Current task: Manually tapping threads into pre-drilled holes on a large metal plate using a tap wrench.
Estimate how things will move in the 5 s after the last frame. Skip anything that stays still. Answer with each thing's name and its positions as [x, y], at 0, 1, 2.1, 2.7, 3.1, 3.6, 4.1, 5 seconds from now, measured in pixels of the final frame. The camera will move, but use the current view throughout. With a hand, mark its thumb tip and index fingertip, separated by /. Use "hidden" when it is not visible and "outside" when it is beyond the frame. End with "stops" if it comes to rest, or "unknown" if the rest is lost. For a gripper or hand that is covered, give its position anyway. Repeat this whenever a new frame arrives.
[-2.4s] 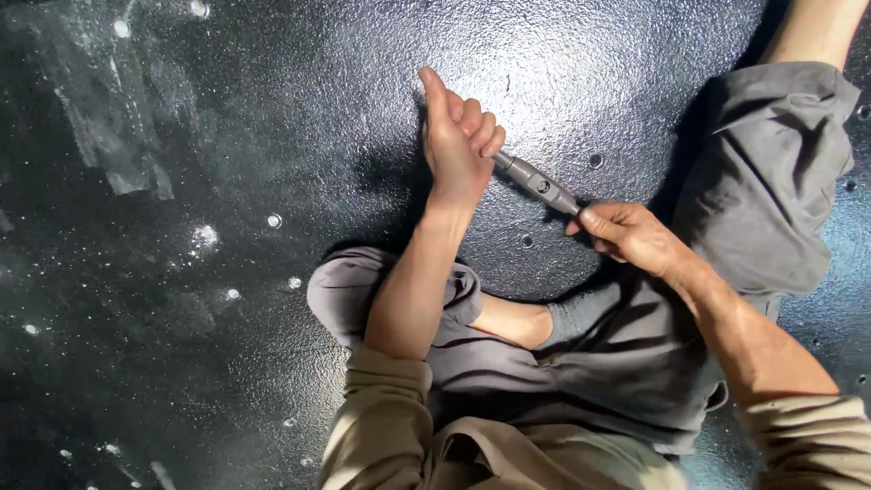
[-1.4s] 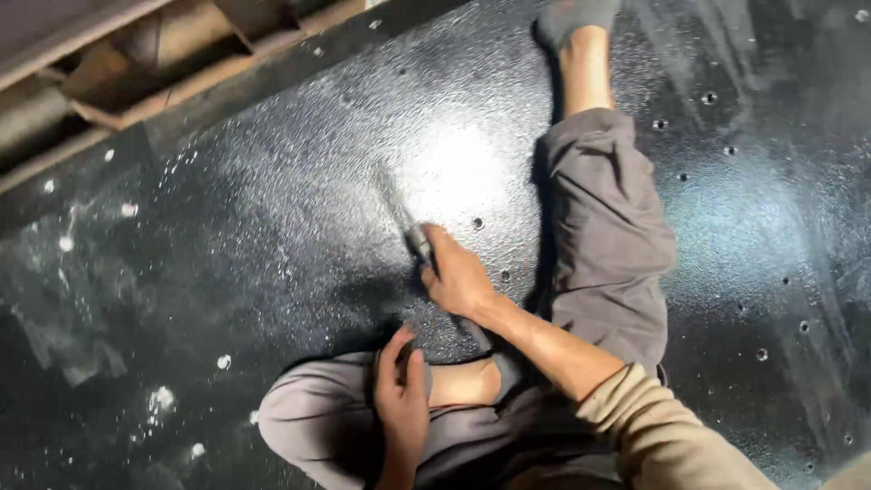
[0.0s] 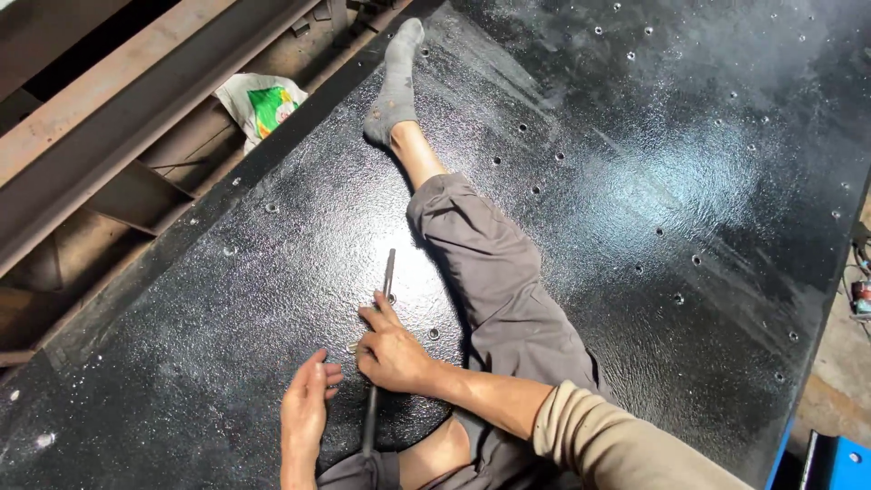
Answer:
steel tap wrench with tap: [380, 351] [371, 327] [386, 289] [398, 280] [389, 280] [404, 287] [398, 286] [399, 279]
left hand: [314, 366]/[318, 353] [331, 368]/[310, 347] [265, 364]/[263, 359] [444, 349]/[452, 346] [427, 354]/[441, 361] [255, 342]/[263, 330] [445, 346]/[454, 334] [363, 341]/[372, 336]
right hand: [371, 352]/[359, 339] [350, 347]/[358, 318] [396, 296]/[374, 289] [393, 284]/[394, 263] [403, 289]/[364, 287] [405, 294]/[393, 284] [372, 298]/[395, 283] [400, 297]/[397, 295]

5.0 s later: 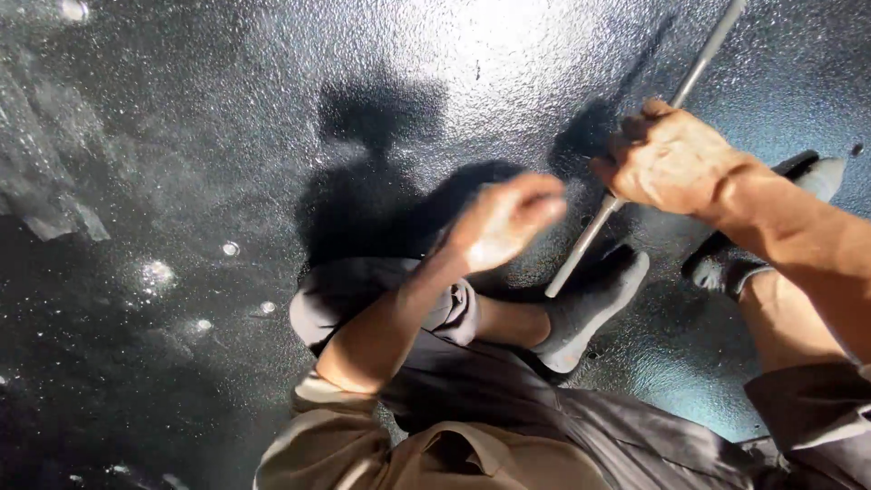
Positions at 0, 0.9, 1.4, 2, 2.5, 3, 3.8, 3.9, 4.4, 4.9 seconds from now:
steel tap wrench with tap: [645, 154] [623, 163] [636, 165] [625, 178] [638, 174] [643, 171] [631, 165] [624, 170] [619, 167] [620, 177]
left hand: [555, 208]/[558, 201] [561, 181]/[563, 203] [583, 227]/[592, 244] [446, 115]/[458, 105] [533, 153]/[535, 148] [570, 279]/[548, 275] [606, 271]/[603, 279] [605, 271]/[603, 279] [431, 110]/[450, 103] [586, 273]/[594, 268]
right hand: [623, 177]/[617, 168] [596, 129]/[613, 146] [651, 183]/[657, 117] [615, 182]/[613, 159] [592, 152]/[607, 170] [628, 186]/[606, 159] [631, 163]/[657, 116] [649, 185]/[632, 124] [616, 193]/[614, 162] [581, 150]/[603, 167]

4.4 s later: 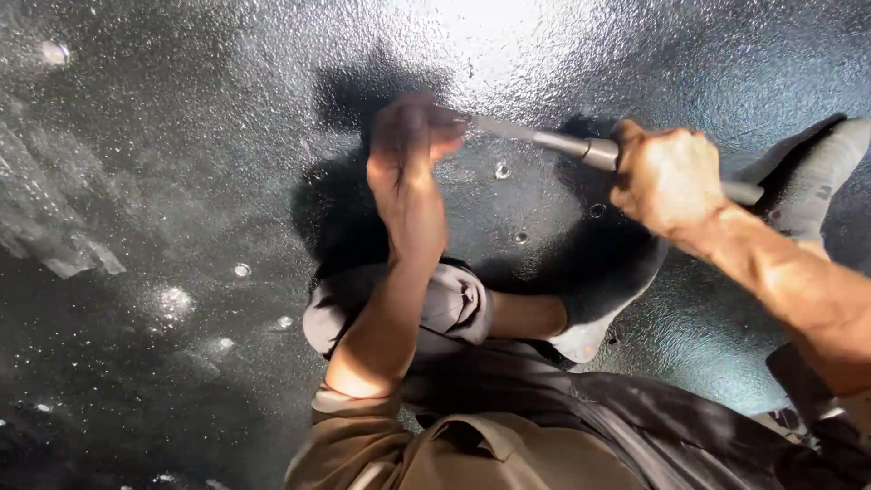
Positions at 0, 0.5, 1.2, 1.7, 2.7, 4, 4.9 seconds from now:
steel tap wrench with tap: [625, 161] [627, 172] [633, 163] [630, 168] [642, 182] [629, 188] [631, 179]
left hand: [426, 126]/[445, 116] [597, 270]/[604, 263] [533, 245]/[535, 249] [546, 259]/[552, 261] [575, 301]/[566, 289] [555, 274]/[548, 282] [520, 235]/[514, 249]
right hand: [623, 187]/[620, 155] [584, 148]/[608, 162] [641, 184]/[650, 141] [652, 180]/[639, 154] [629, 190]/[620, 174] [666, 184]/[704, 120] [686, 190]/[724, 139]

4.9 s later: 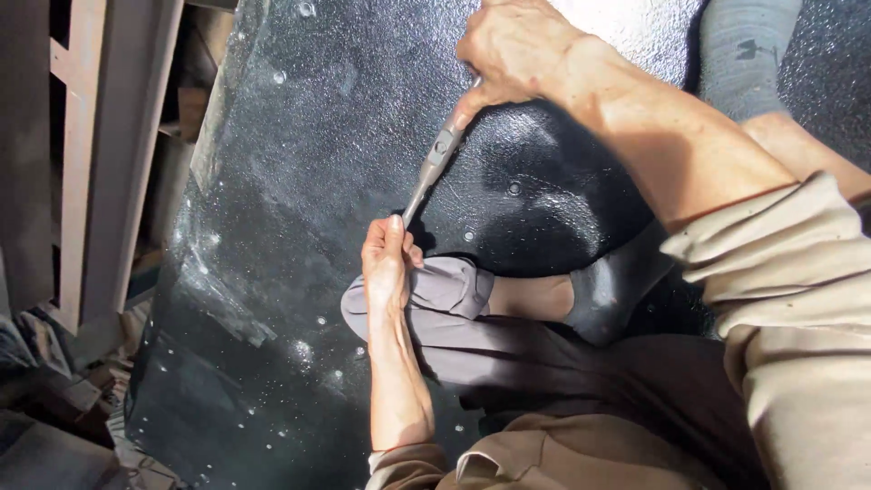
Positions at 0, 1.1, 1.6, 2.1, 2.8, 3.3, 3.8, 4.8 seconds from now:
steel tap wrench with tap: [442, 146] [454, 160] [461, 143] [454, 160] [455, 150] [458, 132] [488, 102] [453, 142]
left hand: [400, 223]/[408, 234] [443, 113]/[422, 110] [465, 131]/[463, 114] [472, 171]/[476, 155] [428, 127]/[402, 136] [454, 128]/[440, 99] [520, 84]/[497, 68] [446, 125]/[441, 134]

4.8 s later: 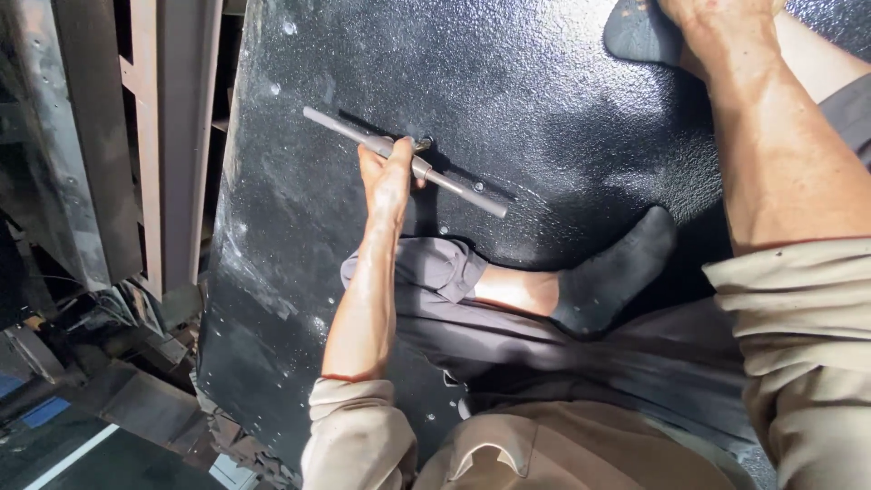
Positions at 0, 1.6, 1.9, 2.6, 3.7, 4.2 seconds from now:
steel tap wrench with tap: [400, 158] [421, 168] [395, 184] [384, 182] hidden [409, 174]

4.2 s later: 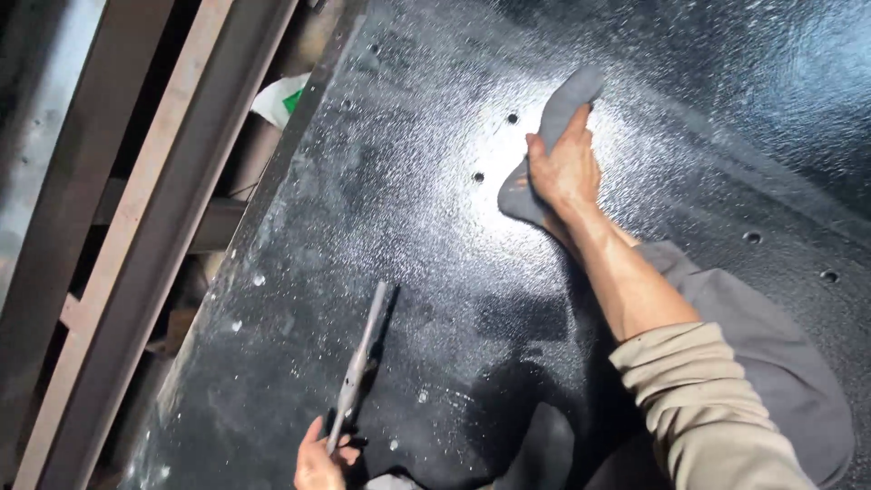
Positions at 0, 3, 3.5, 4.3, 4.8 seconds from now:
left hand: [312, 438]/[320, 424] [436, 425]/[419, 398] [372, 393]/[314, 359] [348, 364]/[342, 358] [356, 391]/[357, 407]
right hand: [530, 140]/[594, 104] [555, 130]/[588, 97] unknown

